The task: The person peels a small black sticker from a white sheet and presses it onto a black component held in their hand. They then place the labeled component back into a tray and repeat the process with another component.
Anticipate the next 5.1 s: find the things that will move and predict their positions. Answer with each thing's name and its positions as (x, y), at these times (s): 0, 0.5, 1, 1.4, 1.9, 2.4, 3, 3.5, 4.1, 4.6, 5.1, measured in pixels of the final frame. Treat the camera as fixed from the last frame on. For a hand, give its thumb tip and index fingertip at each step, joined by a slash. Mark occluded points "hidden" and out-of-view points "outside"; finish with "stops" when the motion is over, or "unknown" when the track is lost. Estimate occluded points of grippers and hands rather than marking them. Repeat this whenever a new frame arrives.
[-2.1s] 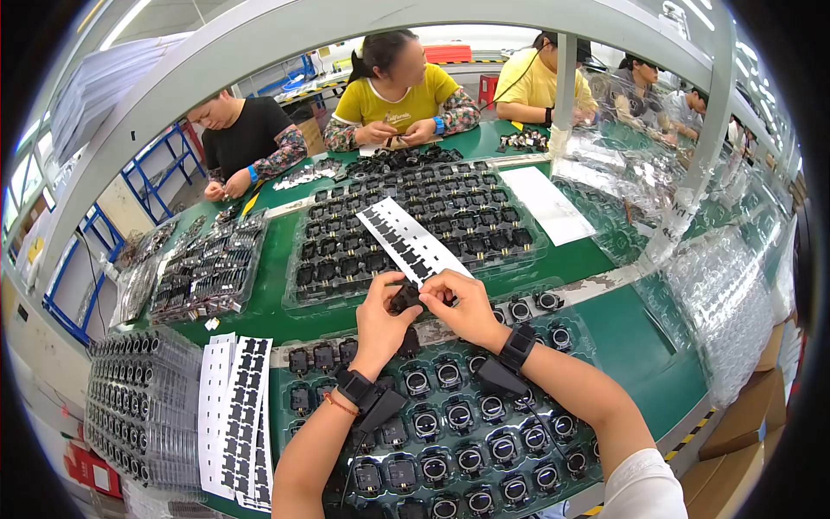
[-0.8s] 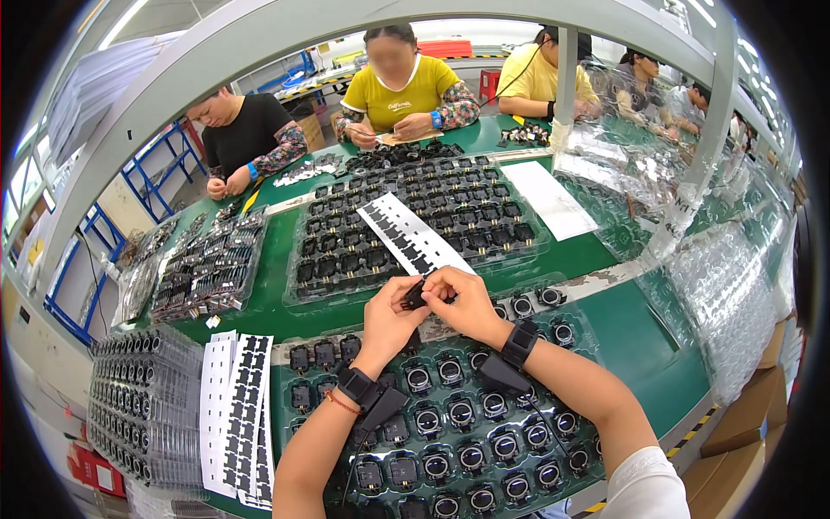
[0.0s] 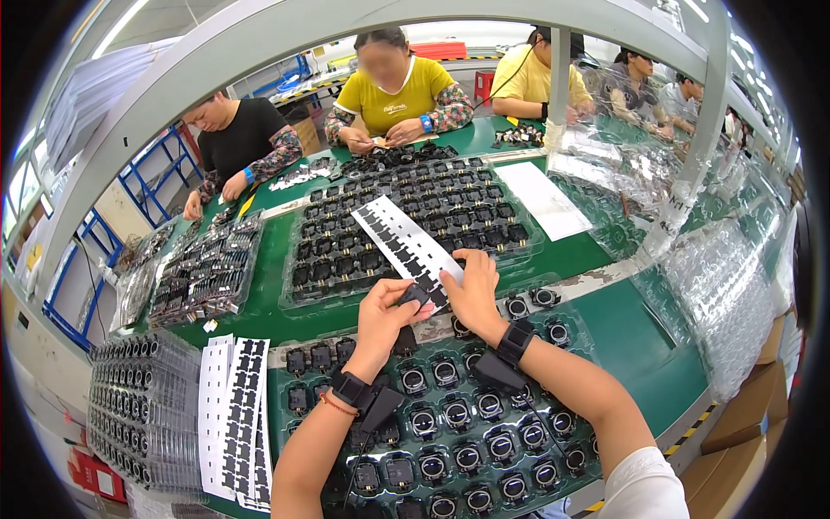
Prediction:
white sticker sheet: (406, 247) (408, 248) (411, 250) (406, 254) (364, 256) (364, 255) (365, 252) (371, 255) (372, 254) (373, 254) (392, 258)
black plastic component: (414, 298) (433, 327) (436, 332) (436, 332) (436, 332) (436, 332) (436, 332) (436, 332) (436, 332) (436, 332) hidden
small black sticker: hidden hidden hidden hidden (407, 281) (404, 292) (409, 288) (411, 286) (412, 284) (422, 273) (482, 259)
left hand: (420, 303)/(414, 286) (435, 324)/(431, 307) (431, 328)/(427, 314) (423, 303)/(420, 294) (406, 293)/(403, 287) (408, 298)/(409, 282) (411, 302)/(410, 285) (411, 303)/(410, 286) (406, 299)/(407, 288) (405, 291)/(408, 284) (454, 327)/(471, 316)
right hand: (445, 276)/(461, 254) (452, 279)/(455, 253) (463, 267)/(455, 248) (451, 267)/(443, 251) (418, 295)/(422, 285) (419, 296)/(420, 291) (420, 294)/(419, 292) (418, 299)/(422, 298) (422, 290)/(421, 292) (429, 276)/(427, 279) (488, 261)/(491, 250)

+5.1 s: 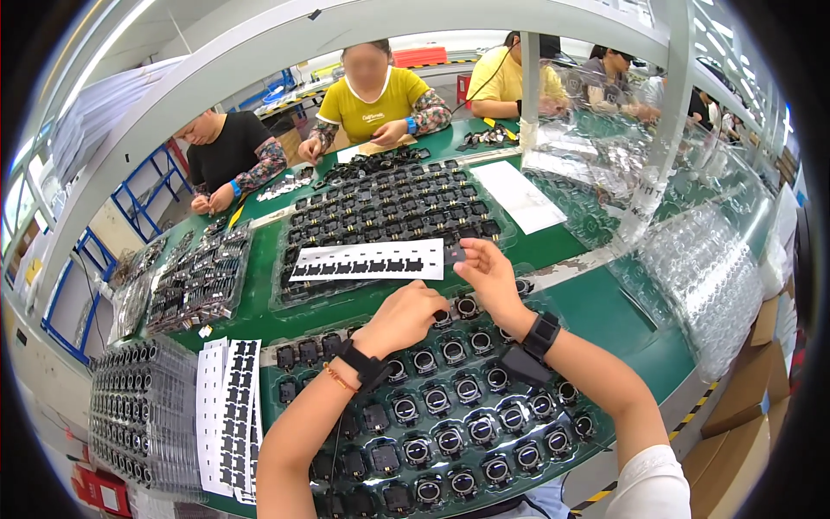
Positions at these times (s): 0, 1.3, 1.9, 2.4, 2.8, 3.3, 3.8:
black plastic component: (441, 314) (425, 306) (428, 308) (430, 308) (432, 309) (433, 311) (437, 303)
small black sticker: (454, 254) (435, 300) (434, 304) (435, 304) (436, 307) (436, 310) (438, 301)
left hand: (432, 320)/(448, 308) (428, 324)/(423, 291) (434, 325)/(434, 280) (435, 323)/(435, 281) (439, 325)/(440, 285) (434, 323)/(437, 291) (436, 306)/(434, 291)
right hand: (460, 255)/(462, 245) (443, 304)/(443, 297) (442, 307)/(442, 303) (442, 307)/(442, 302) (443, 308)/(445, 302) (450, 309)/(463, 292) (453, 288)/(458, 280)

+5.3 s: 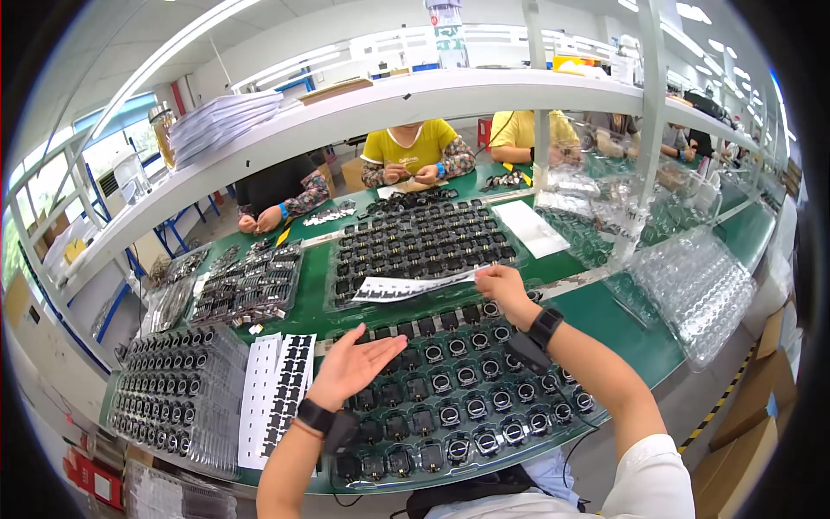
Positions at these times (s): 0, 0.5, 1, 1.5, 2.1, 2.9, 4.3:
white sticker sheet: (415, 285) (458, 320) (507, 372) (500, 345) (510, 329) (513, 340) (515, 340)
black plastic component: (433, 352) (433, 352) (433, 352) hidden hidden hidden (431, 335)
small black sticker: hidden hidden (417, 402) (414, 383) (453, 339) (450, 329) (454, 317)
small black sticker: hidden hidden (436, 399) (435, 378) hidden hidden (464, 337)
small black sticker: hidden hidden (459, 394) (456, 372) hidden hidden hidden
left hand: (365, 325)/(391, 332) (393, 331)/(396, 327) (417, 406)/(420, 396) (419, 393)/(422, 386) (452, 352)/(453, 351) (451, 346)/(452, 339) (433, 349)/(427, 327)
right hand: (476, 280)/(475, 276) (539, 323)/(536, 316) (591, 375)/(591, 370) (592, 351)/(592, 340) (466, 350)/(462, 338) (457, 341)/(457, 334) (458, 325)/(456, 316)

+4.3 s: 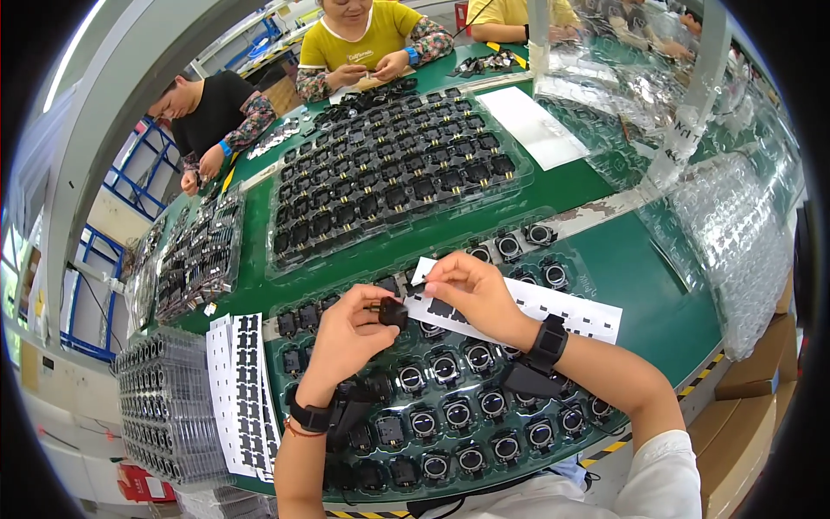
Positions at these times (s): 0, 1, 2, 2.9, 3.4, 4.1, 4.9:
white sticker sheet: (514, 308) (514, 308) (517, 304) (501, 293) (497, 297) (495, 300) (503, 297)
black plastic component: (392, 313) (404, 314) (390, 313) (399, 331) (404, 340) stops
small black sticker: (421, 284) (408, 309) (390, 312) (399, 330) (404, 340) stops
small black sticker: (441, 309) hidden (437, 300) (427, 288) (419, 291) (419, 292) (444, 258)
left hand: (398, 330)/(386, 297) (413, 332)/(395, 306) (396, 319)/(388, 300) (419, 325)/(412, 309) (411, 306)/(412, 292) (416, 307)/(410, 280) (442, 312)/(430, 303)
right hand: (430, 291)/(427, 276) (419, 318)/(420, 308) (450, 291)/(442, 266) (460, 267)/(443, 260) (426, 308)/(428, 297) (429, 296)/(429, 293) (456, 263)/(453, 246)

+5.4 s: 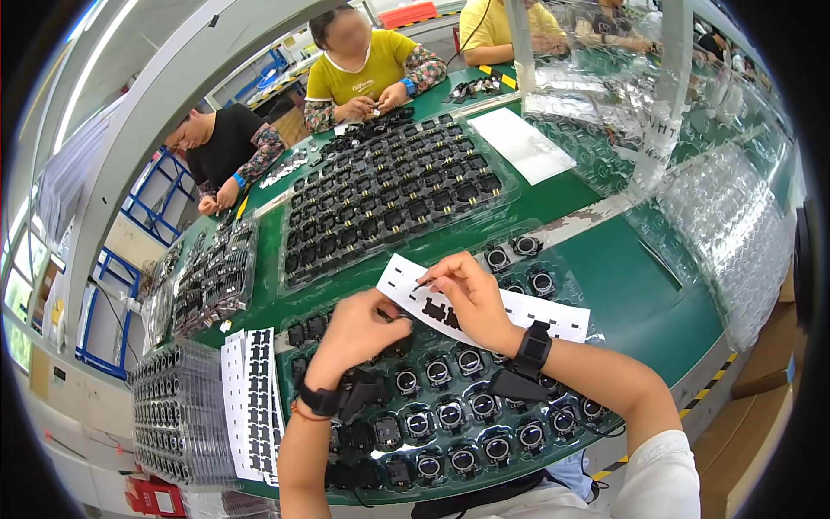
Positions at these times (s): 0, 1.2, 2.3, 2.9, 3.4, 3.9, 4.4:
white sticker sheet: (485, 305) (485, 305) (485, 305) (485, 305) (485, 305) (492, 308) (496, 275)
black plastic component: (386, 313) (404, 301) (409, 307) (409, 315) (398, 314) (403, 322) (423, 330)
small black sticker: (423, 285) (407, 296) (410, 304) (410, 312) (398, 313) (403, 321) (423, 330)
small black sticker: (434, 310) (434, 310) (434, 310) (434, 310) (434, 310) (440, 313) (451, 268)
left hand: (403, 325)/(394, 307) (408, 321)/(395, 290) (414, 322)/(401, 300) (411, 326)/(399, 310) (396, 324)/(386, 305) (407, 324)/(398, 308) (421, 328)/(417, 311)
right hand: (436, 282)/(433, 275) (422, 305)/(421, 297) (421, 307)/(423, 298) (430, 308)/(442, 289) (451, 298)/(429, 283) (458, 289)/(449, 262) (477, 244)/(460, 225)

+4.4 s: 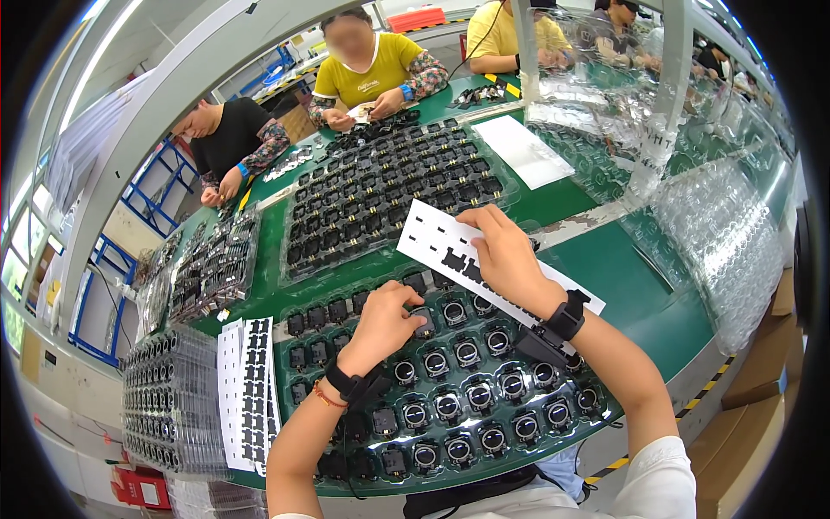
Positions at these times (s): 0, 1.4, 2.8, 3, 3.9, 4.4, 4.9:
white sticker sheet: (498, 267) (475, 266) (479, 274) (479, 275) (476, 274) (473, 277) (503, 261)
small black sticker: (455, 261) (441, 273) (441, 273) (441, 273) (441, 276) (443, 270) (461, 244)
left hand: (421, 321)/(418, 304) (432, 285)/(433, 276) (439, 287)/(436, 272) (439, 289)/(434, 274) (437, 288)/(433, 270) (433, 289)/(430, 273) (444, 296)/(431, 279)
right hand: (480, 241)/(464, 221) (446, 286)/(453, 274) (450, 279)/(452, 277) (448, 279)/(452, 280) (449, 279)/(451, 281) (453, 273)/(454, 274) (469, 253)/(471, 248)

